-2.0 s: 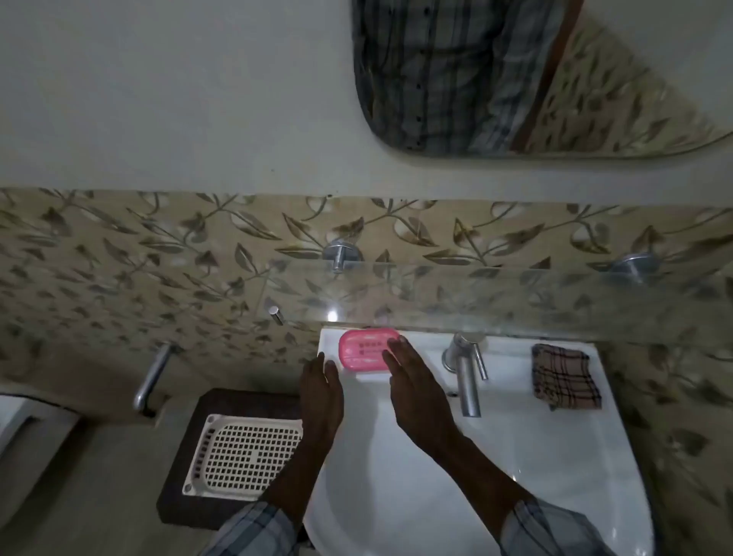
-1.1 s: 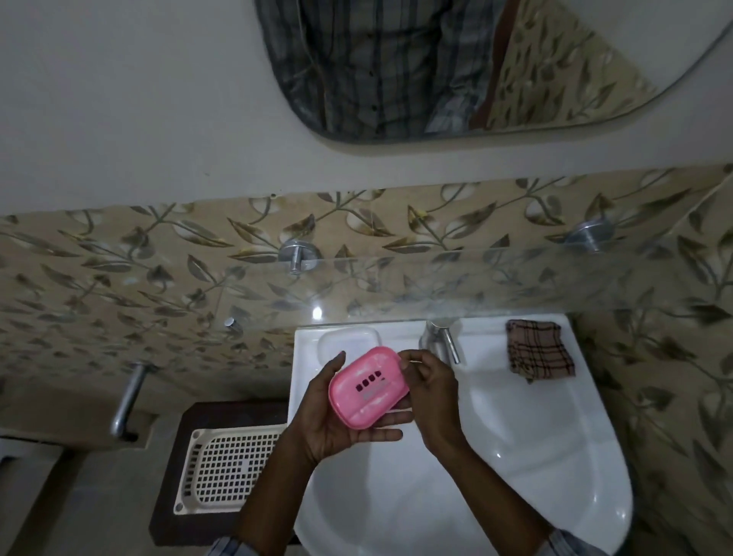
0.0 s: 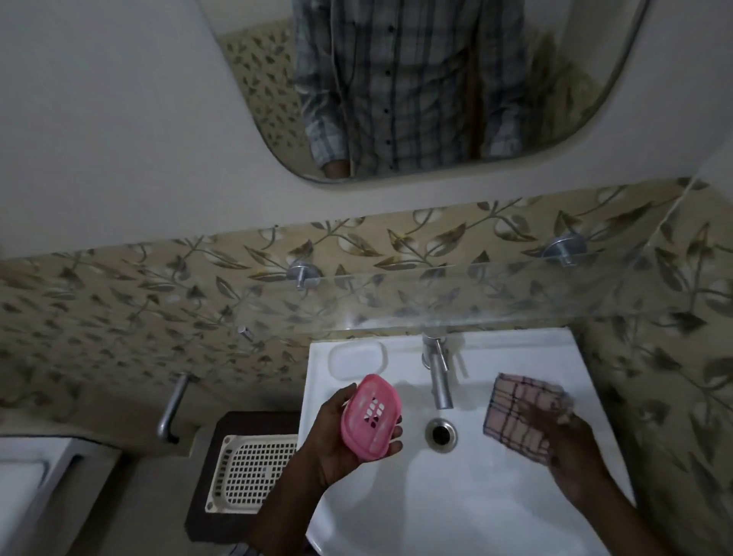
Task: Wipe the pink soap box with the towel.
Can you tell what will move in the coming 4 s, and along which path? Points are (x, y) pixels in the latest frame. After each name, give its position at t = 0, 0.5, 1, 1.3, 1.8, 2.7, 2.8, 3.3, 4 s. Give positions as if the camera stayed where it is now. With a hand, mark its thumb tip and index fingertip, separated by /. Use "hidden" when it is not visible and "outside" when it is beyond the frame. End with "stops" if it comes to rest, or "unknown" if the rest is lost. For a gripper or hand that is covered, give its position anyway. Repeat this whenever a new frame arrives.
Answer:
pink soap box: (371, 416) (380, 440) (382, 445) (385, 432) (372, 420) (380, 440) (374, 444) (386, 419) (385, 424)
checked towel: (525, 416) (396, 436) (396, 414) (401, 398) (400, 436) (395, 412) (386, 425) (399, 389) (408, 402)
left hand: (363, 389)/(395, 410) (389, 407)/(413, 420) (386, 410)/(407, 421) (385, 403)/(408, 414) (375, 394)/(397, 413) (388, 403)/(407, 410) (386, 401)/(407, 409) (368, 389)/(396, 397) (395, 397)/(414, 407)
right hand: (518, 415)/(518, 394) (410, 425)/(392, 404) (391, 423)/(378, 402) (407, 416)/(389, 392) (416, 433)/(392, 412) (395, 424)/(380, 393) (399, 420)/(383, 391) (390, 410)/(385, 391) (428, 415)/(399, 390)

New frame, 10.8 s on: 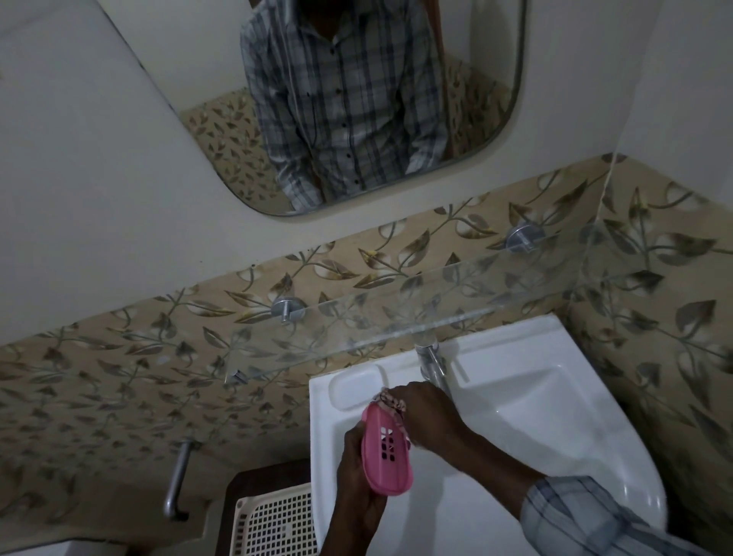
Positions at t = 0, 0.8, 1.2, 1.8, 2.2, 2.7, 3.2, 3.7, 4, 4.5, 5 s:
pink soap box: (386, 448) (369, 420) (365, 419) (365, 430) (365, 426) (370, 434) (342, 444) (352, 443) (357, 454) (372, 446) (374, 417)
checked towel: (391, 406) (395, 452) (400, 459) (403, 438) (405, 482) (400, 475) (436, 443) (369, 454) (381, 439) (389, 449) (401, 400)
left hand: (362, 430)/(387, 424) (353, 399)/(376, 406) (348, 401)/(372, 403) (348, 414)/(375, 411) (339, 417)/(354, 400) (366, 411)/(376, 420) (332, 424)/(361, 427) (359, 426)/(389, 430) (363, 435)/(393, 435) (379, 426)/(399, 430) (378, 399)/(397, 402)
right hand: (395, 404)/(388, 395) (423, 469)/(393, 448) (404, 452)/(390, 448) (398, 434)/(386, 428) (396, 436)/(388, 448) (384, 463)/(377, 439) (427, 434)/(417, 417) (394, 443)/(368, 444) (394, 452)/(373, 462) (404, 453)/(385, 458) (404, 430)/(393, 435)

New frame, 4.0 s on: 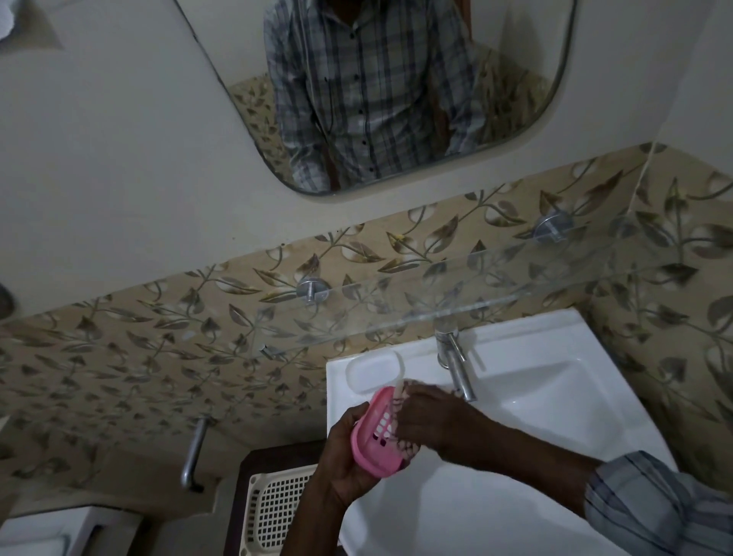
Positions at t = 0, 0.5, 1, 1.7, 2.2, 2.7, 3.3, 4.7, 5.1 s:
pink soap box: (378, 432) (391, 426) (394, 398) (401, 381) (382, 372) (401, 418) (398, 408) (396, 419) (393, 415)
checked towel: (401, 420) (408, 430) (420, 383) (399, 406) (388, 398) (436, 410) (403, 430) (416, 437) (426, 424)
left hand: (385, 414)/(412, 416) (399, 406)/(417, 413) (399, 381)/(415, 386) (392, 384)/(417, 391) (368, 384)/(400, 383) (371, 383)/(419, 394) (381, 393)/(411, 389) (385, 407)/(416, 396) (380, 397)/(407, 387)
right hand: (414, 432)/(393, 441) (423, 434)/(404, 438) (423, 413)/(411, 417) (402, 410)/(395, 393) (375, 410)/(383, 381) (435, 421)/(427, 426) (422, 445)/(396, 424) (418, 436)/(403, 420) (432, 424)/(419, 425)

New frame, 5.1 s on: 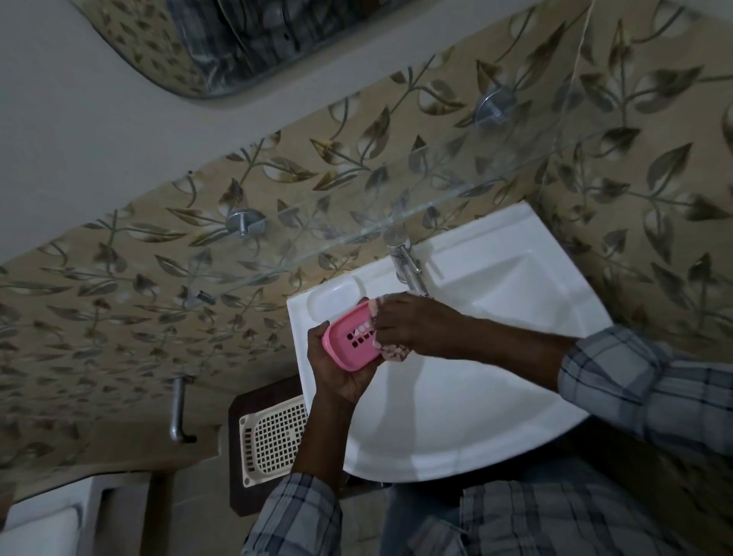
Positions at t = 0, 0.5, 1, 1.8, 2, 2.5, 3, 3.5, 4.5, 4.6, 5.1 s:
checked towel: (387, 337) (372, 354) (365, 327) (385, 354) (368, 351) (377, 319) (369, 341) (395, 331) (369, 340) stops
left hand: (337, 321)/(366, 307) (341, 326)/(367, 311) (328, 331)/(353, 311) (339, 293)/(394, 317) (341, 303)/(383, 315) (325, 318)/(378, 316) (317, 315)/(361, 314) (311, 321)/(357, 322) (333, 313)/(382, 322) (340, 311)/(389, 322) (342, 303)/(386, 319)
right hand: (393, 336)/(380, 340) (386, 346)/(365, 337) (346, 355)/(359, 314) (393, 348)/(374, 349) (370, 343)/(367, 339) (378, 318)/(371, 304) (373, 337)/(373, 334) (391, 313)/(389, 308) (405, 349)/(360, 340) (392, 352)/(366, 349) (379, 346)/(354, 346)

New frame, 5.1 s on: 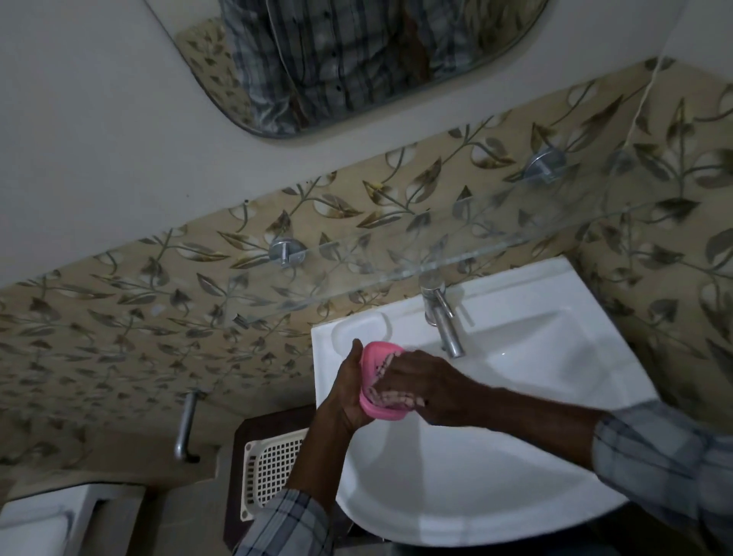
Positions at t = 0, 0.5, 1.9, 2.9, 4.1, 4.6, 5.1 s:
pink soap box: (379, 378) (371, 395) (381, 394) (381, 405) (359, 378) (383, 355) (378, 363)
checked towel: (392, 387) (419, 358) (402, 367) (362, 359) (364, 360) (400, 341) (389, 336)
left hand: (371, 341)/(415, 363) (362, 345)/(407, 384) (351, 348)/(395, 367) (354, 336)/(390, 341) (361, 361)/(373, 368) (396, 362)/(394, 355) (377, 370)/(391, 359)
right hand: (405, 391)/(380, 387) (407, 362)/(396, 365) (389, 376)/(392, 374) (373, 362)/(363, 334) (374, 360)/(351, 331) (397, 350)/(388, 326) (390, 341)/(374, 320)

